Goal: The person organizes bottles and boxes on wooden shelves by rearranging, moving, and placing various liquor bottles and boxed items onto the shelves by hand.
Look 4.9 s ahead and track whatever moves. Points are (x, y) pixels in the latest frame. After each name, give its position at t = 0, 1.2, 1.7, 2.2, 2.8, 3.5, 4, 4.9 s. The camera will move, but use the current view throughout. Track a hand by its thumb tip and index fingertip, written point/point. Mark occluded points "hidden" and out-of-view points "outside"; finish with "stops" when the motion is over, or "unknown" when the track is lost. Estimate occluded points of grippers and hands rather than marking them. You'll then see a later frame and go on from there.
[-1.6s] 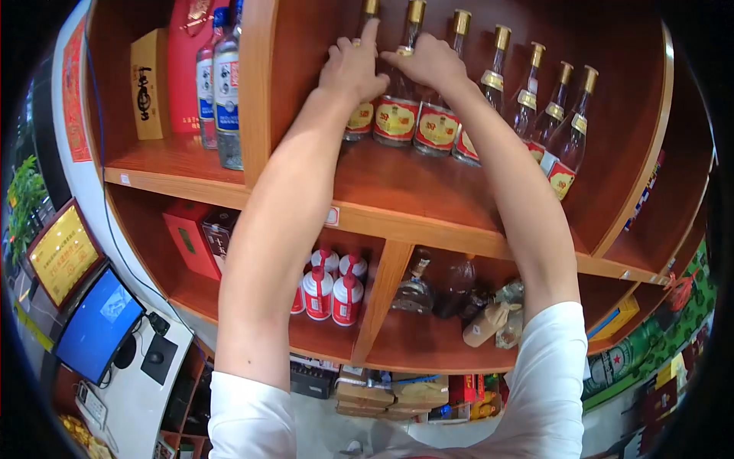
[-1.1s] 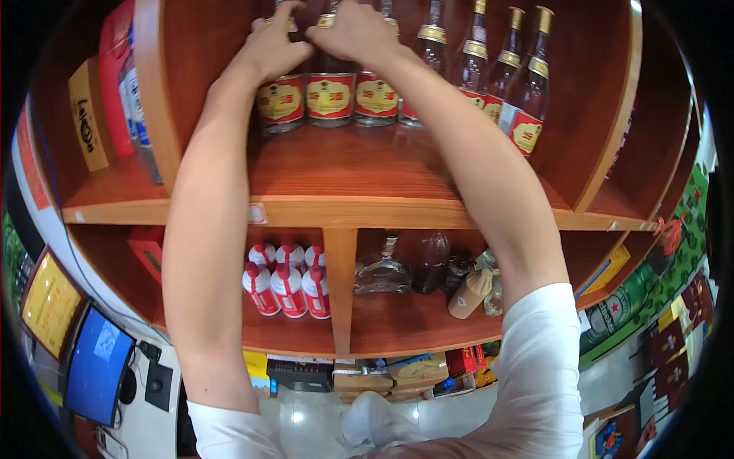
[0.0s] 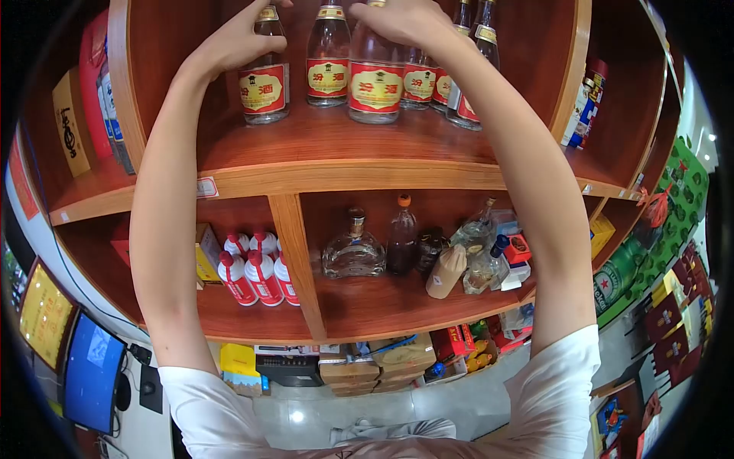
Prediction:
clear liquor bottle with red and yellow label: (264, 75) hidden (380, 81) (379, 78) (380, 64) stops
clear liquor bottle with red and yellow label: (375, 69) hidden (431, 81) stops
clear liquor bottle with red and yellow label: (328, 62) (328, 62) (328, 62) (328, 62) (329, 72) (327, 72) (308, 75) (432, 95)

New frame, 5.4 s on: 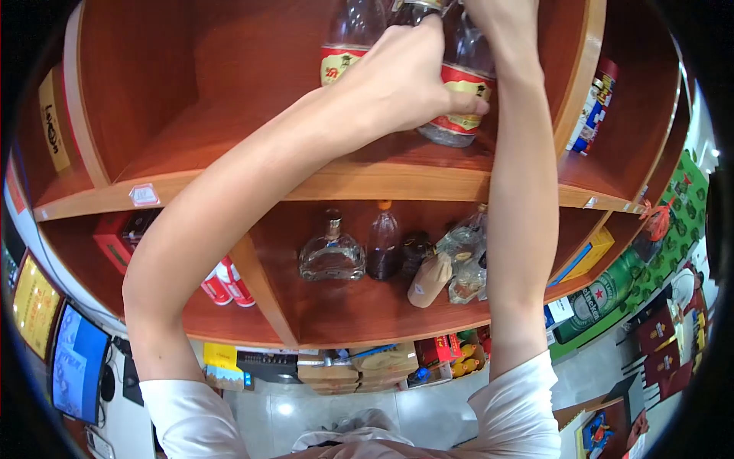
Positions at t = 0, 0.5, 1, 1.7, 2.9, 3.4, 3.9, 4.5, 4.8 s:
left hand: (476, 107)/(439, 45) (473, 120)/(429, 50) (476, 124)/(427, 32) (471, 122)/(423, 52) unknown

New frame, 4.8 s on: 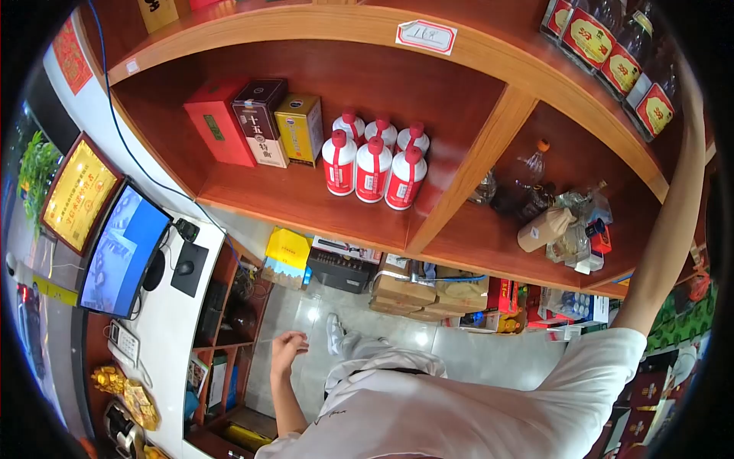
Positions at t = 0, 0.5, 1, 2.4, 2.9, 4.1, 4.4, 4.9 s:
blue liquor box with dark sides: hidden hidden hidden (619, 258) (619, 258) (621, 265) (623, 270) (626, 299)
left hand: (300, 334)/(304, 333) (353, 315)/(355, 315) (362, 329)/(363, 329) (514, 349)/(514, 345) (643, 288)/(650, 274) (635, 293)/(645, 281) (636, 291)/(651, 272) (637, 317)/(655, 297)

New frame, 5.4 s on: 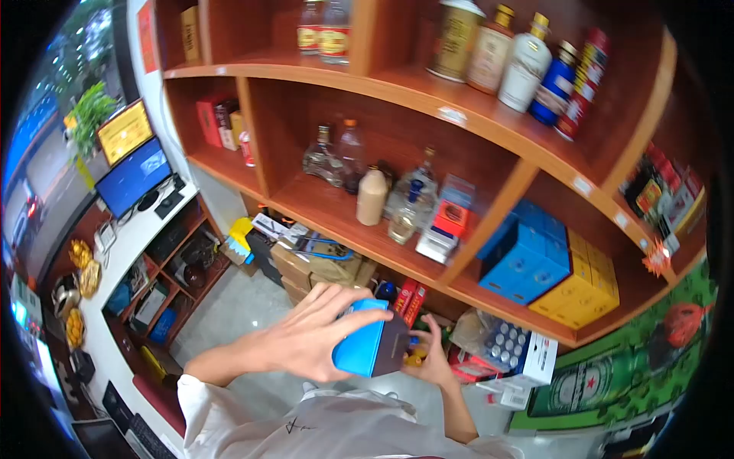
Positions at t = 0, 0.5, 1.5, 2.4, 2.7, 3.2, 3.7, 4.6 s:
blue liquor box with dark sides: (370, 341) (239, 278) (232, 30) (245, 22) (271, 18) (262, 18) stops
left hand: (355, 370)/(386, 316) (196, 290)/(200, 250) (195, 4)/outside (212, 37)/(208, 22) (211, 37)/(212, 32) (212, 39)/(212, 39) (205, 69)/(203, 57) (298, 337)/(299, 333)
right hand: (394, 369)/(426, 316) (264, 312)/(283, 253) (221, 63)/(263, 29) (237, 47)/(272, 46) (245, 43)/(279, 43) (247, 47)/(274, 40) (298, 370)/(297, 372) (464, 322)/(486, 309)

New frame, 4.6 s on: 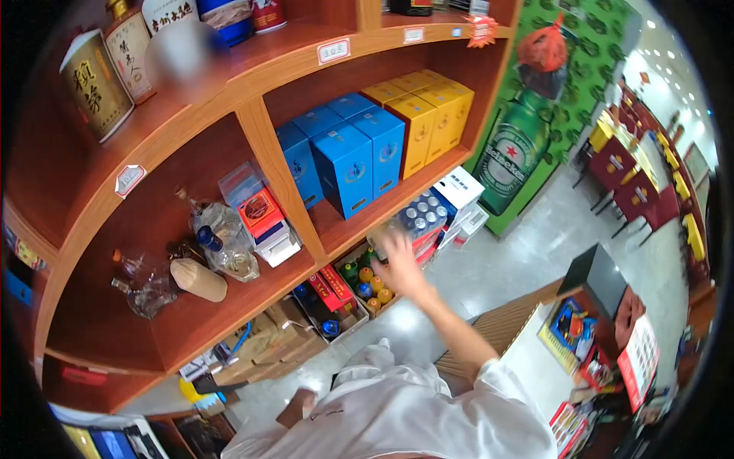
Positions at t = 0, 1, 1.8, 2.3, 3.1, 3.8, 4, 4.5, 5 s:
blue liquor box with dark sides: (345, 172) (393, 240) outside (151, 439) hidden hidden hidden hidden hidden
left hand: (313, 402)/(310, 398) (407, 254)/(370, 238) outside outside unknown
right hand: (375, 268)/(376, 238) (428, 255)/(398, 205) outside/(268, 448) (201, 458)/(175, 439) unknown

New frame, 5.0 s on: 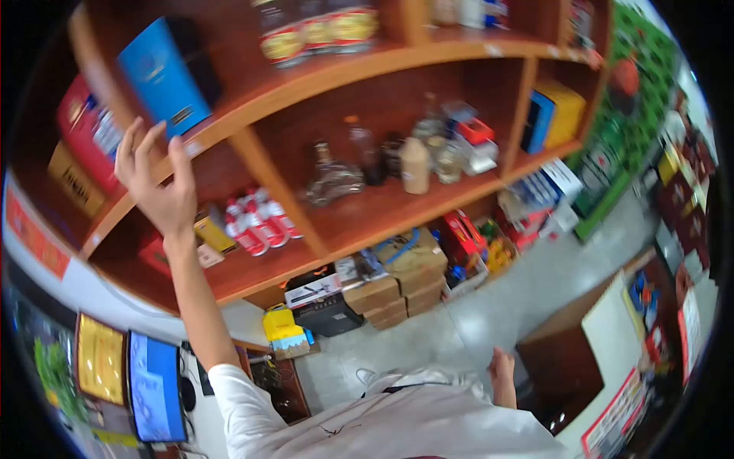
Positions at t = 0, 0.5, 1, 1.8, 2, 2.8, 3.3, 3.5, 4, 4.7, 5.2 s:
blue liquor box with dark sides: (538, 122) (538, 122) (538, 122) (538, 122) (536, 120) (566, 190) (507, 261) (495, 266) (478, 241) (461, 246) (403, 349)
blue liquor box with dark sides: (523, 93) (523, 93) (523, 93) (523, 93) (523, 93) (523, 93) (523, 93) (526, 110) (536, 124) (573, 152) (340, 9)
left hand: (180, 135)/(163, 123) (466, 266)/(459, 268) (450, 352)/(442, 357) (542, 245)/(539, 244) (559, 224)/(556, 224) (586, 211)/(550, 198) (559, 260)/(526, 259) (550, 263)/(520, 262) (528, 249)/(508, 243) (521, 249)/(484, 242) (461, 366)/(417, 358)
right hand: (493, 347)/(490, 353) (553, 309)/(552, 309) (572, 299)/(571, 296) (546, 113)/(536, 86) (543, 114)/(530, 90) (608, 176)/(587, 144) (542, 108)/(535, 97) (530, 103)/(524, 79) (555, 127)/(546, 99) (605, 150)/(585, 108) outside

